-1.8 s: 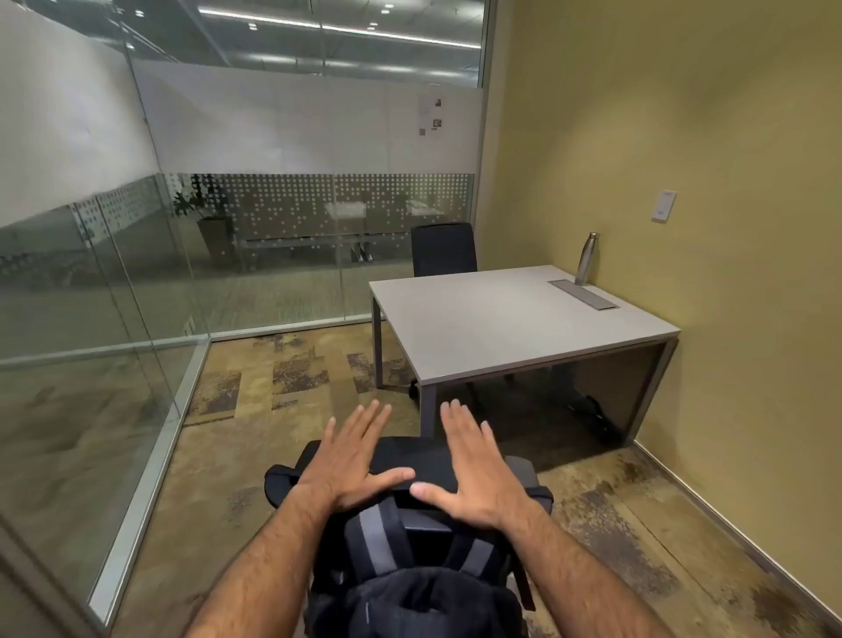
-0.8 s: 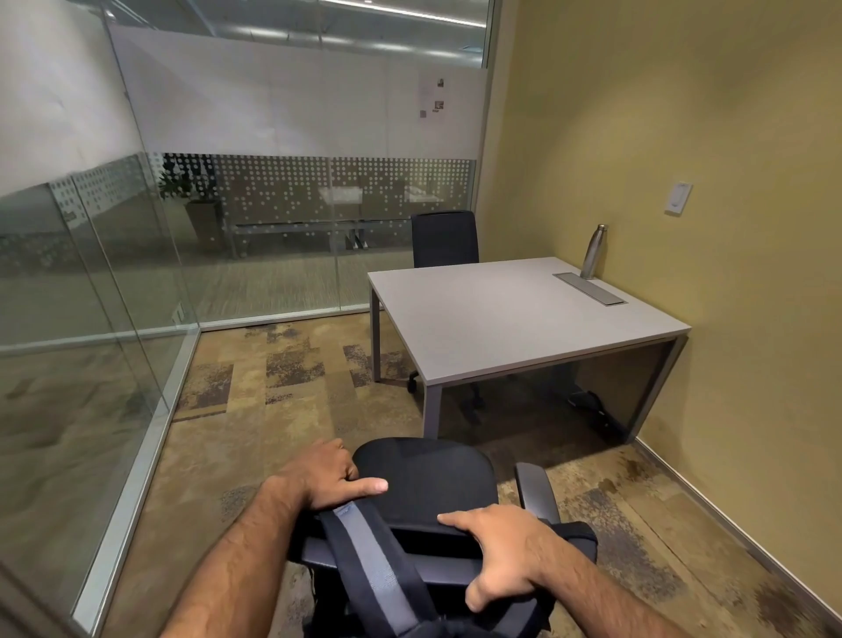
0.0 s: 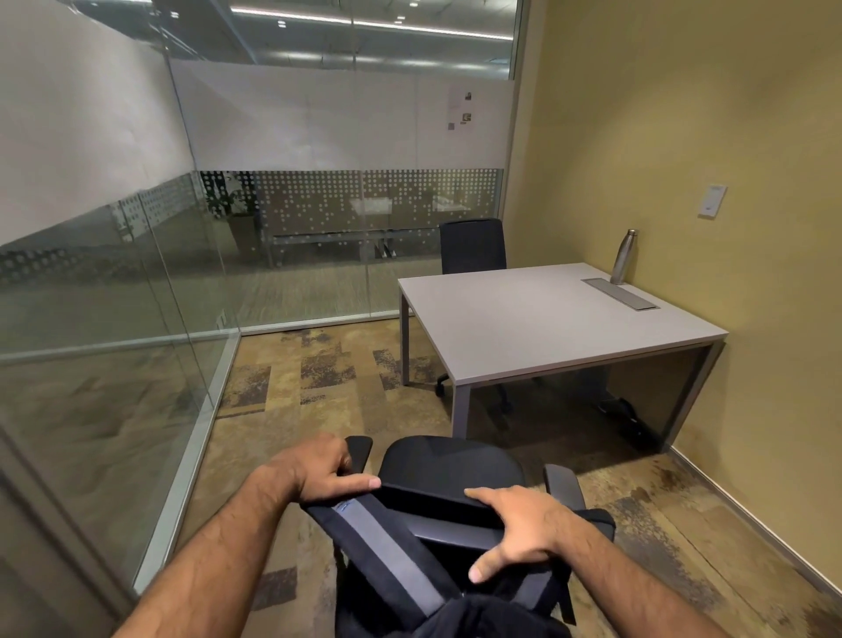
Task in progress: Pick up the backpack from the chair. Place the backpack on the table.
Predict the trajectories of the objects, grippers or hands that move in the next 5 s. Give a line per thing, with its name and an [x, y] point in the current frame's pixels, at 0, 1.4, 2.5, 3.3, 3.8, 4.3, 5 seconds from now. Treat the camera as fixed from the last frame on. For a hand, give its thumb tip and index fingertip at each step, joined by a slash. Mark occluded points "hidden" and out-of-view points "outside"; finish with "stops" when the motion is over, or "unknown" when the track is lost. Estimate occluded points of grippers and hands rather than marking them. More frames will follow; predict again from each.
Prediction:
black backpack with gray-striped straps: [454, 608] outside outside outside outside outside [809, 298]
left hand: [382, 483]/[324, 481] outside/[591, 620] outside outside outside outside [785, 247]/[767, 241]
right hand: [470, 574]/[465, 487] [636, 523]/[710, 570] outside outside outside outside outside

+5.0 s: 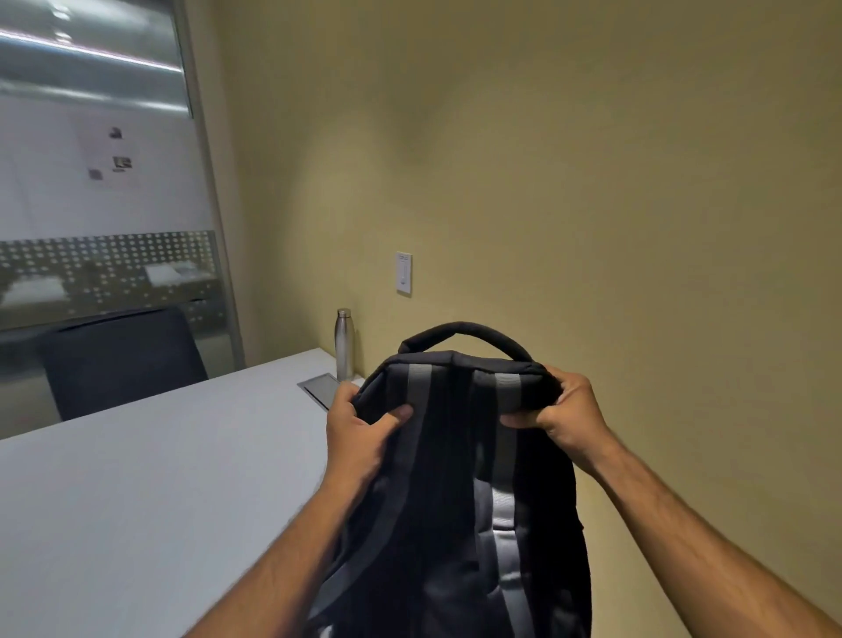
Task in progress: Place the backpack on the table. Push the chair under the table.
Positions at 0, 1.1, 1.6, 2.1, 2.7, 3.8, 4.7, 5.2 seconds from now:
black backpack with gray-striped straps: [460, 513] [387, 352] [394, 362] [389, 360] [387, 378] stops
left hand: [408, 407]/[378, 395] [369, 287]/[359, 282] [380, 304]/[370, 300] [377, 306]/[368, 295] [350, 339]/[320, 313] unknown
right hand: [503, 428]/[508, 383] [401, 304]/[412, 294] [406, 321]/[416, 311] [400, 313]/[424, 289] [370, 329]/[389, 296] unknown

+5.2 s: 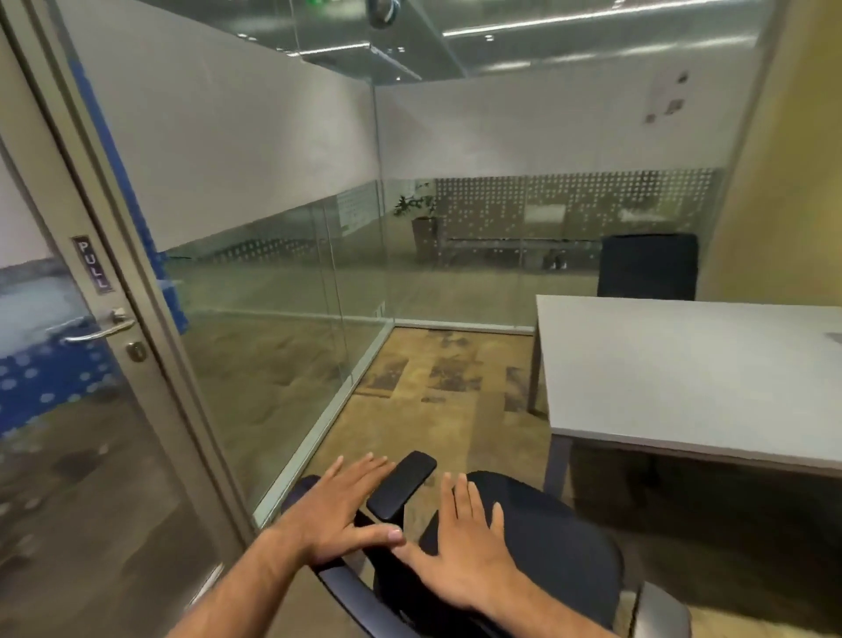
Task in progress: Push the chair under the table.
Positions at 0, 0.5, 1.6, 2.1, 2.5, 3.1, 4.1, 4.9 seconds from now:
black office chair with armrests: [460, 572] [477, 588] outside outside outside outside outside outside
left hand: [400, 531]/[395, 459] [402, 549]/[403, 480] outside/[447, 536] outside/[531, 555] outside/[605, 563] outside/[773, 562] outside outside
right hand: [390, 538]/[447, 473] [440, 607]/[545, 543] outside outside outside outside outside outside

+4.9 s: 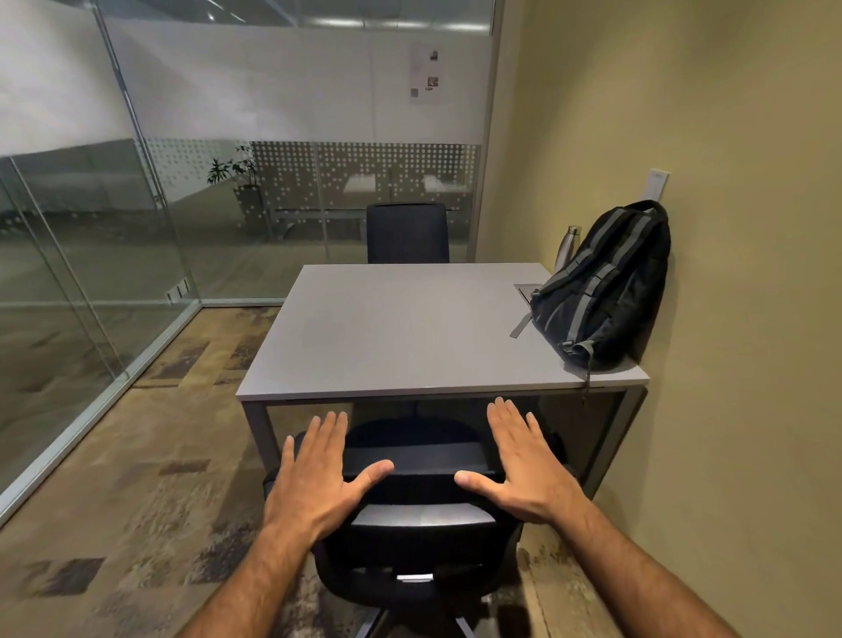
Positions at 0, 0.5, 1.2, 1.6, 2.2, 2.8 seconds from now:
black office chair with armrests: [416, 510] [420, 439] [421, 376] [436, 357] stops
left hand: [386, 459]/[339, 408] [403, 389]/[362, 357] [409, 330]/[376, 313] [415, 317]/[381, 302] [415, 318]/[381, 301] [419, 314]/[393, 295]
right hand: [457, 469]/[490, 399] [460, 402]/[487, 351] [455, 342]/[477, 307] [458, 325]/[476, 296] [458, 325]/[477, 298] [465, 311]/[477, 288]

